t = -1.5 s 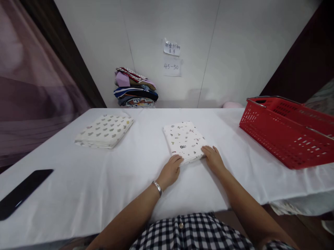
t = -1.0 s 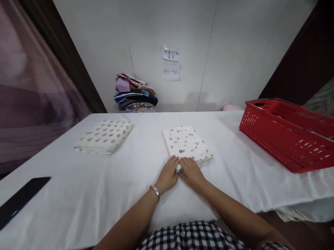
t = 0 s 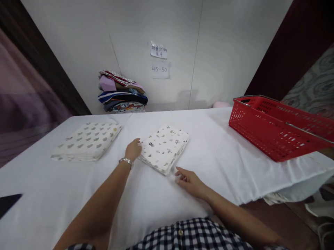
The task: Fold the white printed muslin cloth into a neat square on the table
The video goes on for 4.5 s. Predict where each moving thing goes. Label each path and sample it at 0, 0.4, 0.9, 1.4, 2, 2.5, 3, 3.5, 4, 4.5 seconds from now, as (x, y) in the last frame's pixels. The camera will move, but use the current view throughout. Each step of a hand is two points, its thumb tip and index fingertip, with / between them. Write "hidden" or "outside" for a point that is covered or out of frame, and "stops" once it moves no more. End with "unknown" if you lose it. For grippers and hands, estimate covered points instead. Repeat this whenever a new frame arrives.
white muslin cloth with small colorful prints: (164, 147) (162, 145) (157, 146) stops
left hand: (142, 146)/(143, 139) (171, 173)/(171, 161) (133, 166)/(140, 157) (151, 166)/(153, 158) (153, 161)/(155, 159) (154, 164)/(155, 158) (154, 161)/(155, 158) (152, 162)/(155, 158) (139, 163)/(145, 156) (141, 165)/(145, 157)
right hand: (180, 177)/(176, 166) (190, 140)/(189, 137) (182, 153)/(181, 145) (175, 164)/(171, 158) (173, 160)/(170, 159) (172, 164)/(170, 158) (175, 159)/(171, 157) (178, 161)/(170, 156) (182, 161)/(172, 158) (182, 162)/(172, 158)

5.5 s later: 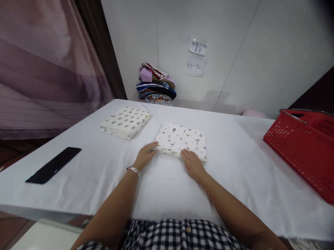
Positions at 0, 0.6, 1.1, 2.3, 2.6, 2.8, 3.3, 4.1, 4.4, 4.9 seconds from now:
white muslin cloth with small colorful prints: (181, 140) (184, 147) (184, 147) (184, 146) (184, 146) (184, 146) (184, 147) (184, 146) (185, 146) (190, 147)
left hand: (157, 149)/(159, 144) (164, 158)/(166, 159) (162, 147)/(159, 148) (163, 135)/(160, 139) (162, 133)/(159, 138) (162, 131)/(160, 135) (162, 130)/(160, 134) (162, 154)/(158, 157) (166, 156)/(161, 159) (172, 163)/(169, 164)
right hand: (187, 162)/(179, 154) (193, 165)/(188, 160) (193, 164)/(189, 160) (193, 163)/(189, 160) (193, 163)/(189, 159) (193, 163)/(189, 159) (193, 163)/(190, 159) (209, 154)/(209, 149) (209, 153)/(211, 145) (198, 159)/(195, 156)

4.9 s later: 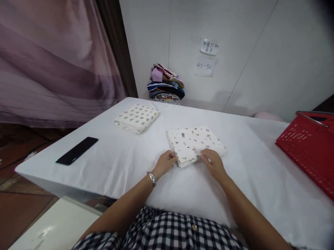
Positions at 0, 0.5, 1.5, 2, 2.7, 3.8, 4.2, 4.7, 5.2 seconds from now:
left hand: (177, 157)/(174, 159) (180, 163)/(178, 164) (178, 161)/(177, 162) (184, 160)/(180, 165) (181, 160)/(178, 163) (179, 161)/(177, 165) (177, 160)/(176, 160) (178, 163)/(178, 165) (172, 140)/(171, 141)
right hand: (203, 156)/(200, 153) (183, 163)/(181, 162) (183, 160)/(180, 160) (184, 159)/(181, 160) (186, 161)/(181, 158) (182, 167)/(179, 158) (184, 165)/(180, 158) (183, 165)/(179, 159) (183, 166)/(176, 159)

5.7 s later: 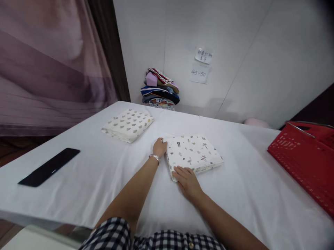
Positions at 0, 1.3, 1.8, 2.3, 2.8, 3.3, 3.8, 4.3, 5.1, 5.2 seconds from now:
left hand: (166, 142)/(163, 139) (180, 163)/(181, 156) (185, 176)/(188, 168) (185, 175)/(188, 167) (184, 173)/(189, 171) (183, 174)/(186, 173) (186, 175)/(185, 174) (183, 171)/(187, 163) stops
right hand: (178, 180)/(171, 174) (226, 163)/(224, 159) (223, 161)/(221, 157) (222, 161)/(220, 158) (223, 161)/(220, 157) (222, 162)/(219, 156) (210, 159)/(206, 154) (184, 148)/(185, 140) (171, 145)/(173, 137) (169, 146)/(170, 137)

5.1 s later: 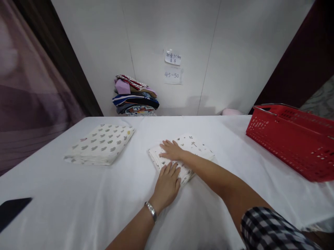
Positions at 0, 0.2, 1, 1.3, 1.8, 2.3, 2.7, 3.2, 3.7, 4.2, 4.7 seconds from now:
left hand: (179, 178)/(182, 168) (179, 178)/(181, 168) (179, 179)/(182, 170) (183, 180)/(184, 174) (183, 179)/(184, 182) (184, 180)/(184, 183) (184, 181)/(185, 183) (184, 181)/(186, 181) (185, 188)/(187, 177) (165, 176)/(174, 169) (159, 172)/(168, 164)
right hand: (161, 153)/(160, 144) (158, 155)/(157, 145) (194, 145)/(198, 143) (198, 142)/(202, 142) (164, 154)/(164, 156) (163, 154)/(162, 157) (159, 152)/(159, 153) (156, 156)/(155, 155) (198, 152)/(195, 150) (207, 156)/(208, 148) (215, 177)/(204, 168)

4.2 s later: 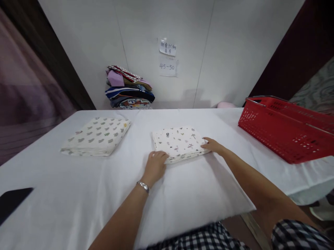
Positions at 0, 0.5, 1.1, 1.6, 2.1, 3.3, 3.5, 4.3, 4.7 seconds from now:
white muslin cloth with small colorful prints: (178, 143) (178, 143) (178, 142) (185, 137) (180, 165) stops
left hand: (162, 164)/(171, 158) (156, 161)/(165, 153) (155, 156)/(165, 151) (151, 143)/(157, 129) (157, 142)/(155, 139) (157, 148)/(153, 145) (157, 149)/(152, 147) (154, 148)/(152, 147) (155, 144)/(152, 146)
right hand: (201, 146)/(203, 139) (208, 163)/(199, 156) (206, 156)/(196, 152) (215, 137)/(212, 128) (200, 141)/(198, 136) (198, 145)/(197, 139) stops

